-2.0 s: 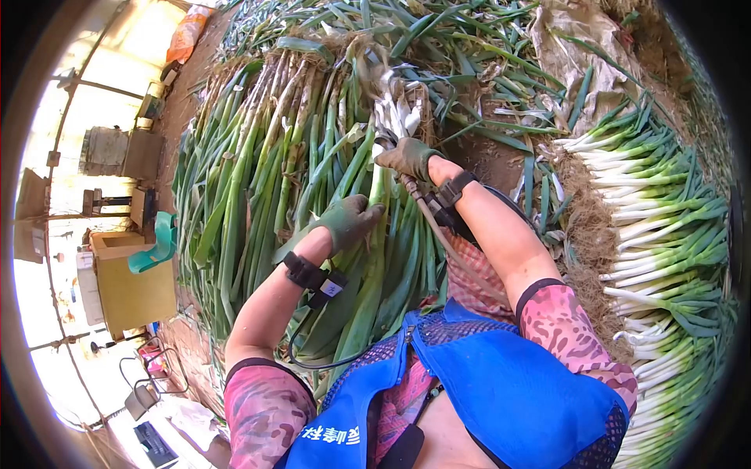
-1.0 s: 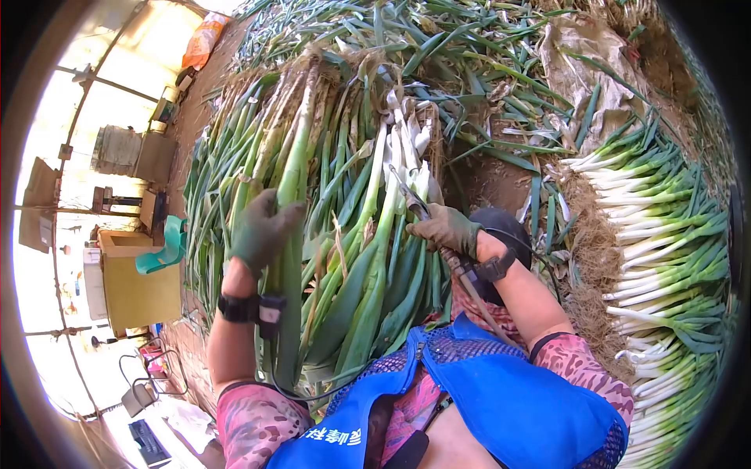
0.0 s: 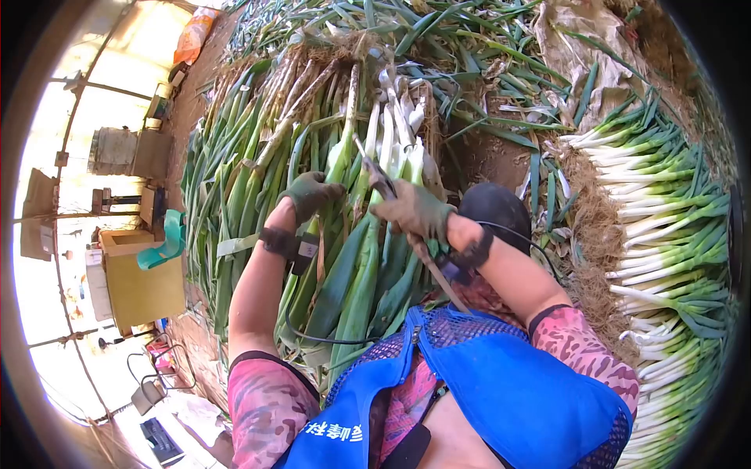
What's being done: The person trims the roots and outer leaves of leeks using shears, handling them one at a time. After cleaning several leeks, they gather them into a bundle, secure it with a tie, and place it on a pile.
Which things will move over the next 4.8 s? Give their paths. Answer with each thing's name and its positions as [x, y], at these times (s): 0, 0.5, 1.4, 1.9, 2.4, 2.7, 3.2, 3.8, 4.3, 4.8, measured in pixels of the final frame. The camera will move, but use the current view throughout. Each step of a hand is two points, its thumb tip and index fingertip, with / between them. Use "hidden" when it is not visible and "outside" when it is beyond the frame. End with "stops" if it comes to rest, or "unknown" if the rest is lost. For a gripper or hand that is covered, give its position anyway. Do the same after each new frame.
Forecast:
metal trimming tool with hose: [383, 184] [382, 190] [369, 167] [370, 128] [371, 123] [362, 114] [366, 122] [380, 152] [414, 181] [426, 199]
thick leek with green leaves: [336, 171] [336, 172] [340, 173] [333, 183] [334, 182] [333, 190] [357, 207] [350, 196] stops
leek with brownish outer skin: [263, 159] [263, 159] [263, 159] [263, 159] [263, 159] [263, 159] [263, 159] [259, 167] [293, 187] [299, 204]
left hand: [345, 187]/[333, 189] [345, 189]/[336, 187] [349, 194]/[343, 191] [339, 208]/[336, 202] [339, 212]/[325, 211] [335, 226]/[314, 220] [352, 269]/[335, 250] [262, 187]/[252, 174] [291, 194]/[288, 194] [293, 218]/[283, 206]
right hand: [375, 208]/[388, 204] [374, 220]/[389, 217] [360, 188]/[379, 192] [365, 142]/[359, 143] [368, 138]/[365, 135] [350, 121]/[366, 133] [364, 142]/[374, 144] [378, 180]/[398, 176] [412, 217]/[407, 207] [425, 238]/[417, 218]

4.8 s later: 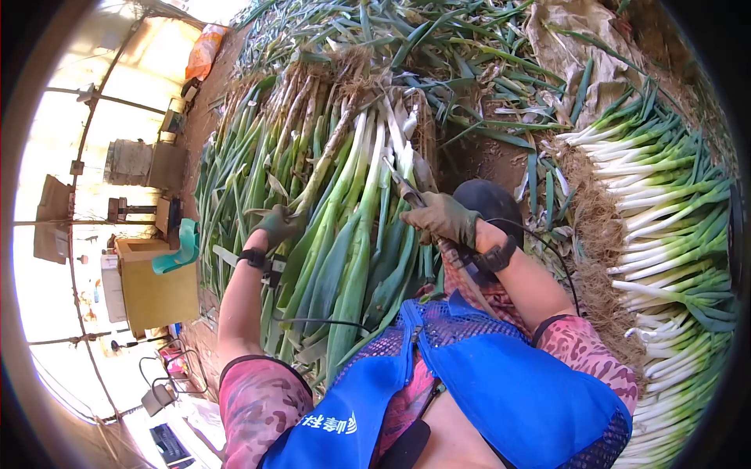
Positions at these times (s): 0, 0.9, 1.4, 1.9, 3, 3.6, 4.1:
metal trimming tool with hose: [412, 197] [390, 199] [387, 228] [393, 165] [381, 135] [383, 119] [385, 143]
leek with brownish outer skin: [302, 208] [347, 174] [338, 180] [351, 183] [356, 187] [362, 190] [339, 178]
left hand: [295, 221]/[287, 210] [350, 183]/[337, 163] [347, 198]/[346, 194] [360, 198]/[364, 196] [370, 213]/[368, 220] [376, 214]/[369, 217] [348, 196]/[356, 202]
right hand: [412, 234]/[405, 216] [385, 229]/[400, 222] [392, 261]/[401, 243] [383, 187]/[397, 193] [375, 150]/[390, 157] [373, 131]/[389, 131] [383, 155]/[398, 166]

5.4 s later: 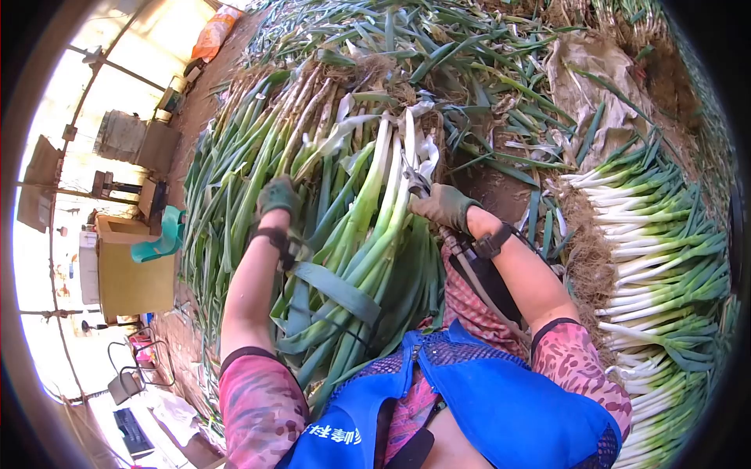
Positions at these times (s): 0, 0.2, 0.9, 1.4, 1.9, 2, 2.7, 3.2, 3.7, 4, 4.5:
metal trimming tool with hose: [418, 184] [420, 190] [429, 199] [428, 200] [471, 158] [497, 192] hidden hidden hidden hidden hidden
thin leek: [297, 176] [328, 225] [202, 333] hidden hidden hidden hidden hidden hidden hidden hidden
bunch of peeled leeks: hidden hidden hidden hidden hidden hidden [380, 198] [366, 275] [323, 292] [275, 326] [297, 313]
left hand: [296, 192]/[287, 185] [319, 246]/[318, 251] [186, 339]/[187, 335] [294, 110]/[286, 96] [291, 188]/[271, 169] [341, 180]/[325, 165] [371, 188]/[386, 190] [373, 281]/[370, 247] [337, 336]/[321, 287] [291, 343]/[288, 289] [318, 350]/[321, 294]
right hand: [414, 210]/[426, 209] [424, 216]/[416, 210] [430, 226]/[420, 216] [430, 230]/[419, 221] [464, 172]/[465, 184] [486, 173]/[488, 183] [504, 198]/[505, 191] [422, 162]/[389, 163] [339, 260]/[328, 233] [405, 190]/[396, 142] [381, 193]/[365, 164]

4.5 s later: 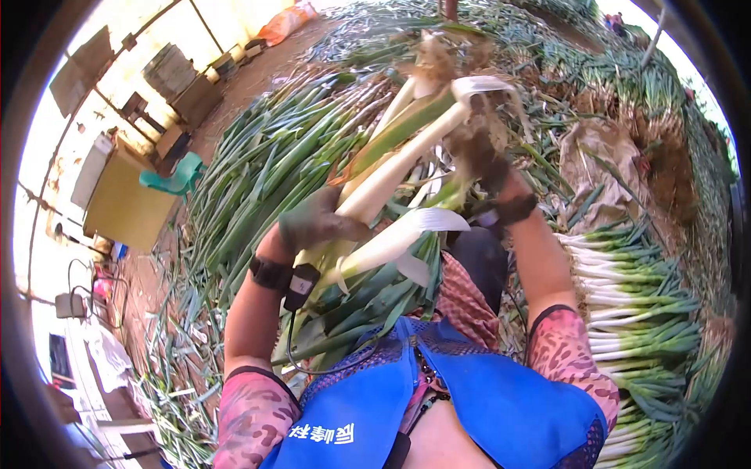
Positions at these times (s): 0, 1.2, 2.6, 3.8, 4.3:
bunch of peeled leeks: [346, 217] [393, 231] [392, 233] [402, 250] [406, 233]
left hand: [369, 234]/[376, 204] [404, 244]/[398, 218] [407, 244]/[401, 219] [414, 261]/[404, 244] [408, 251]/[405, 227]
right hand: [444, 148]/[434, 132] [532, 110]/[533, 114] [559, 161]/[550, 156] [494, 187]/[489, 178] [564, 143]/[550, 125]

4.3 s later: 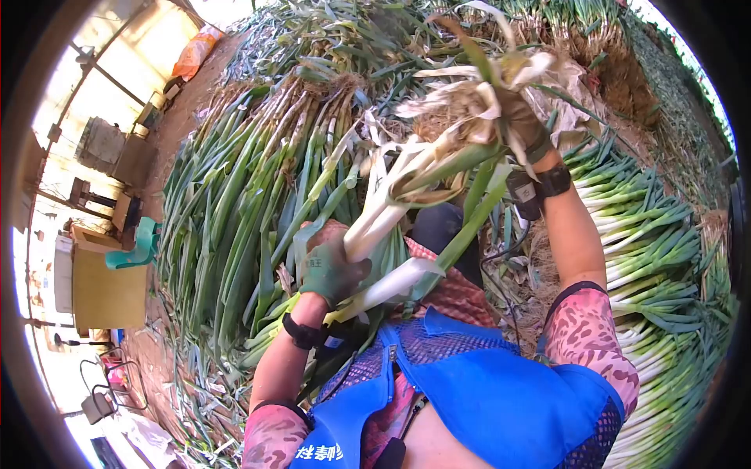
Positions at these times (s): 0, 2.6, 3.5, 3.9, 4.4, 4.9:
bunch of peeled leeks: [350, 252] [84, 308] hidden [451, 236] [589, 127] [638, 248]
right hand: [499, 95]/[477, 78] [182, 295]/[174, 288] [465, 157]/[454, 116] [415, 218]/[394, 199] [576, 108]/[578, 93] [633, 239]/[637, 247]

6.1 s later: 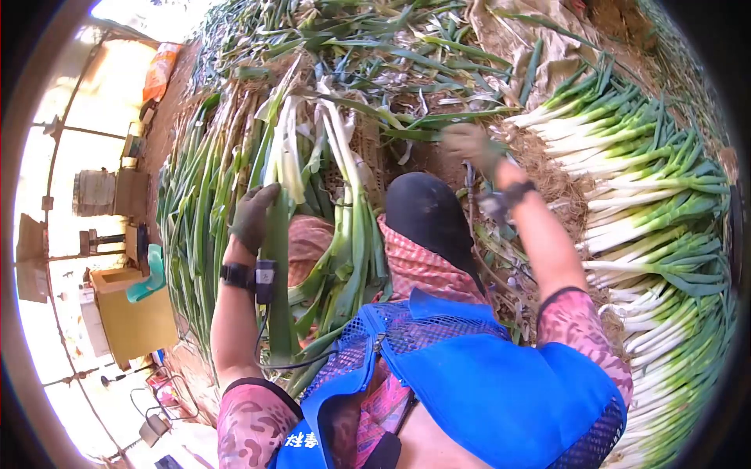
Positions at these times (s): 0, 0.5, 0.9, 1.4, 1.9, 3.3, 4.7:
bunch of leeks with loose skins: [282, 188] [309, 180] [309, 148] [320, 175] [274, 173] [251, 182] [262, 200]
left hand: [275, 192]/[284, 190] [290, 184]/[294, 187] [304, 145]/[312, 146] [316, 199]/[316, 186] [234, 161]/[247, 146] [235, 211]/[256, 197] [281, 196]/[288, 166]
right hand: [450, 138]/[447, 137] [330, 172]/[334, 173] [317, 146]/[311, 147] [328, 153]/[325, 148] [291, 175]/[288, 158] outside outside

